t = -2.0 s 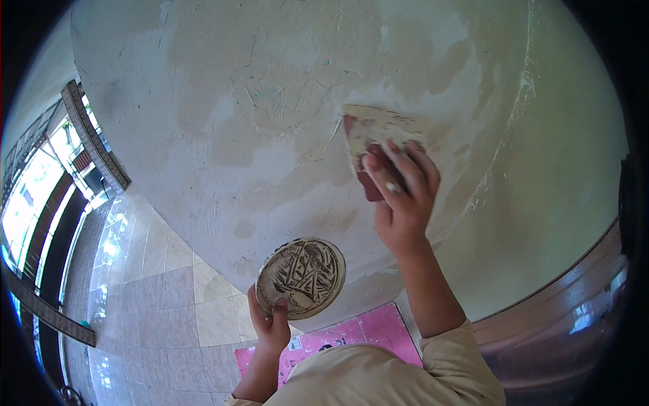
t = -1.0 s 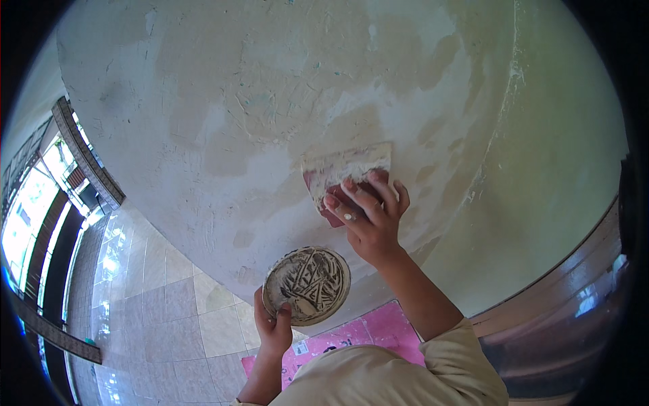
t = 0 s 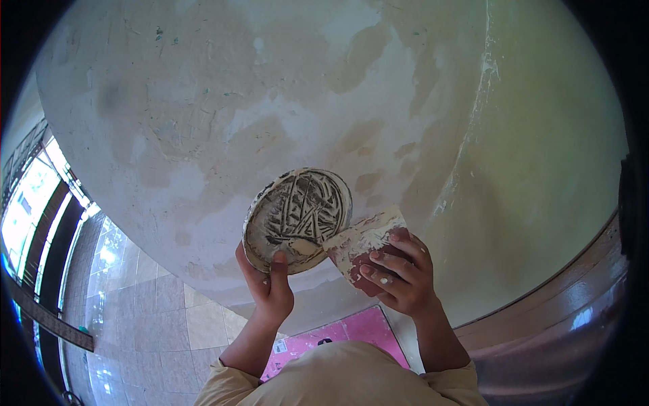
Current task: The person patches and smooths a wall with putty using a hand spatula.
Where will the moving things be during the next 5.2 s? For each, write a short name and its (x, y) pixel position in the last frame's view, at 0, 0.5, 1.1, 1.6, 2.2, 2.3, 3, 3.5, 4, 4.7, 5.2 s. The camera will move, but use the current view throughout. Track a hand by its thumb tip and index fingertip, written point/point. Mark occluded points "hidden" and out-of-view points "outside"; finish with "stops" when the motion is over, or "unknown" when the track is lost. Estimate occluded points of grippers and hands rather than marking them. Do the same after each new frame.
red putty spatula: (367, 249) (369, 246) (377, 243) (418, 201) (443, 8) (436, 9) (432, 43) (447, 19) (388, 71) (405, 138) (364, 72)
round putty-smeared lid: (297, 221) (306, 216) (334, 234) (322, 255) (315, 255) (314, 256) (311, 258) stops
left hand: (276, 255)/(253, 231) (291, 256)/(261, 232) (317, 265)/(298, 241) (305, 279)/(290, 256) (296, 278)/(280, 250) (295, 278)/(279, 249) (290, 276)/(277, 247) (289, 276)/(277, 249) (288, 276)/(278, 250) (288, 277)/(275, 252) (292, 280)/(279, 256)
right hand: (371, 282)/(366, 270) (370, 276)/(367, 268) (390, 262)/(394, 249) (431, 209)/(429, 198) (457, 43)/(448, 12) (449, 45)/(434, 16) (447, 63)/(439, 40) (467, 9)/(459, 11) (412, 81)/(392, 67) (417, 149)/(421, 142) (384, 92)/(378, 76)

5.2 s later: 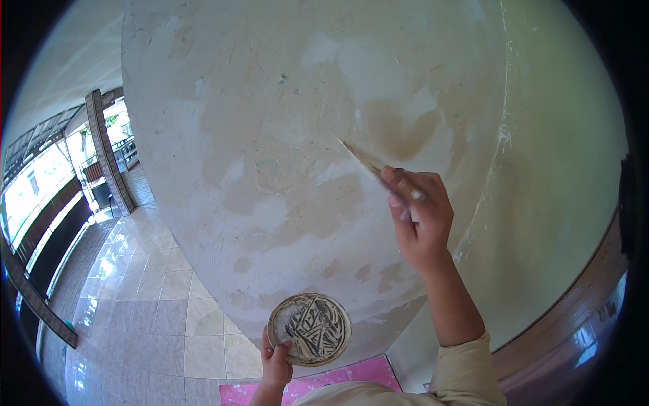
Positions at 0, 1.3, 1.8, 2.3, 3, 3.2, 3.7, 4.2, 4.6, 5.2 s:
red putty spatula: (373, 173) (432, 158) (380, 220) (369, 217) (393, 249) (392, 261) (386, 287) (355, 245) (347, 193) (382, 191)
round putty-smeared lid: (309, 330) (307, 331) (307, 331) (307, 331) (308, 334) (307, 333) (310, 328) (305, 338) (302, 342) (299, 336)
left hand: (290, 344)/(280, 321) (286, 344)/(279, 320) (287, 344)/(280, 319) (286, 343)/(280, 319) (287, 348)/(279, 324) (287, 348)/(277, 323) (288, 345)/(278, 319) (289, 358)/(273, 336) (288, 362)/(271, 342) (282, 354)/(268, 332)
right hand: (391, 194)/(387, 179) (446, 152)/(438, 150) (393, 238)/(382, 221) (381, 239)/(368, 217) (397, 267)/(397, 257) (411, 268)/(408, 258) (404, 296)/(402, 285) (370, 268)/(361, 253) (351, 215)/(339, 206) (386, 212)/(374, 202)

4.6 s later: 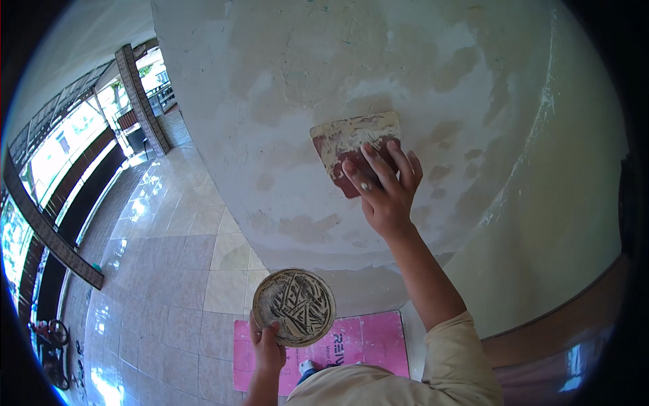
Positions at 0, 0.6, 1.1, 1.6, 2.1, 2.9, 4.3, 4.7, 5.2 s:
red putty spatula: (357, 150) (406, 152) (465, 154) (435, 187) (374, 276) (352, 291) (376, 274) (349, 301) (353, 297)
round putty-smeared lid: (294, 308) (291, 302) (292, 301) (293, 303) (297, 298) (297, 299) (292, 297) (288, 293) (288, 291)
left hand: (275, 326)/(263, 303) (269, 319)/(260, 293) (270, 316)/(261, 290) (270, 320)/(259, 291) (274, 317)/(261, 289) (273, 318)/(265, 292) (268, 312)/(264, 287) (266, 312)/(260, 286) (265, 310)/(258, 285)
right hand: (360, 178)/(344, 166) (408, 178)/(393, 164) (474, 183)/(479, 167) (457, 206)/(457, 186) (388, 298)/(387, 281) (360, 300)/(355, 288) (381, 292)/(385, 281) (358, 311)/(360, 299) (354, 308)/(357, 297)

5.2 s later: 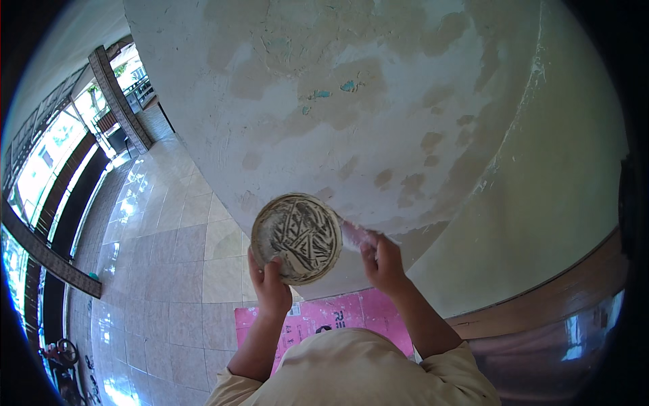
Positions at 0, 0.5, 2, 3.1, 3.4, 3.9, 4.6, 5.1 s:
red putty spatula: (360, 236) (382, 210) (378, 177) (351, 256) (345, 258) (344, 244) (414, 124) (409, 122)
round putty-smeared lid: (296, 239) (288, 233) (287, 236) (289, 233) (293, 237) (299, 243) (289, 255) (286, 256)
left hand: (276, 261)/(265, 238) (269, 258)/(255, 235) (268, 261)/(250, 237) (273, 265)/(251, 246) (278, 269)/(255, 250) (286, 270)/(269, 248) (274, 280)/(260, 259) (270, 279)/(256, 260)
right hand: (362, 247)/(363, 236) (394, 220)/(397, 206) (395, 189)/(393, 174) (367, 241)/(362, 234) (360, 241)/(352, 233) (370, 230)/(364, 217) (419, 152)/(409, 133) (402, 148)/(392, 128)

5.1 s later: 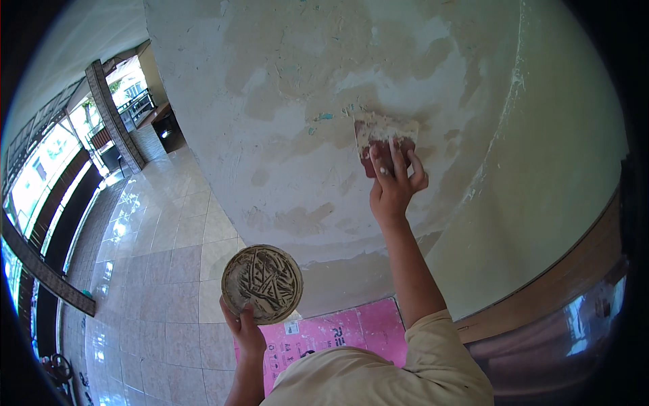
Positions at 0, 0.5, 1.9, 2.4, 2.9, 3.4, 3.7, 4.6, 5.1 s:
red putty spatula: (385, 142) (373, 139) (363, 168) (366, 140) (387, 141) (371, 213) (333, 281) (324, 289) (362, 202)
round putty-smeared lid: (263, 284) (262, 282) (262, 283) (261, 283) (261, 284) (262, 279) (265, 278) (279, 292) (276, 291)
left hand: (248, 307)/(234, 288) (246, 304)/(234, 284) (244, 303)/(235, 285) (245, 305)/(236, 285) (243, 305)/(233, 286) (246, 302)/(231, 282) (247, 303)/(231, 281) (274, 326)/(245, 307) (263, 318)/(242, 298)
right hand: (380, 169)/(367, 149) (373, 170)/(359, 150) (367, 195)/(349, 180) (386, 143)/(382, 142) (401, 145)/(396, 140) (395, 210)/(393, 200) (349, 285)/(347, 276) (341, 312)/(320, 306) (379, 209)/(378, 200)

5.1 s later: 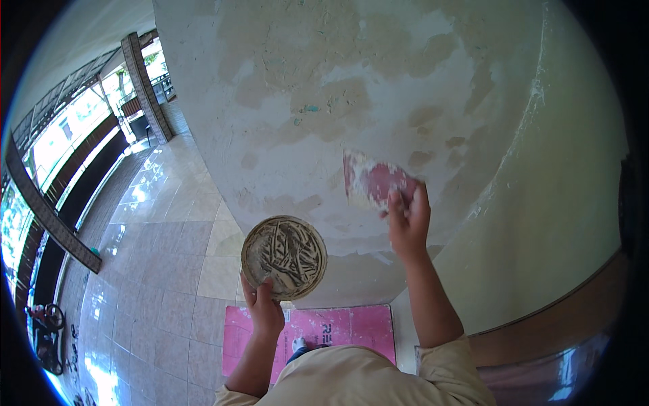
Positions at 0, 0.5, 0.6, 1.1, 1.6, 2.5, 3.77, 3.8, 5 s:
red putty spatula: (375, 183) (392, 150) (380, 149) (412, 157) (337, 251) (328, 214) (371, 149) (371, 154) (384, 172)
round putty-smeared lid: (284, 258) (274, 245) (276, 244) (274, 243) (279, 234) (288, 223) (268, 223) (268, 223) (277, 217)
left hand: (266, 281)/(251, 259) (257, 264)/(245, 243) (257, 262)/(247, 240) (253, 257)/(248, 236) (258, 254)/(245, 230) (284, 255)/(258, 239) (251, 247)/(230, 225) (252, 247)/(230, 225) (260, 238)/(239, 215)
right hand: (389, 190)/(390, 184) (408, 153)/(406, 146) (406, 150)/(405, 146) (428, 165)/(427, 159) (348, 273)/(340, 264) (324, 243)/(313, 223) (393, 155)/(388, 150) (391, 158)/(385, 154) (403, 177)/(401, 167)

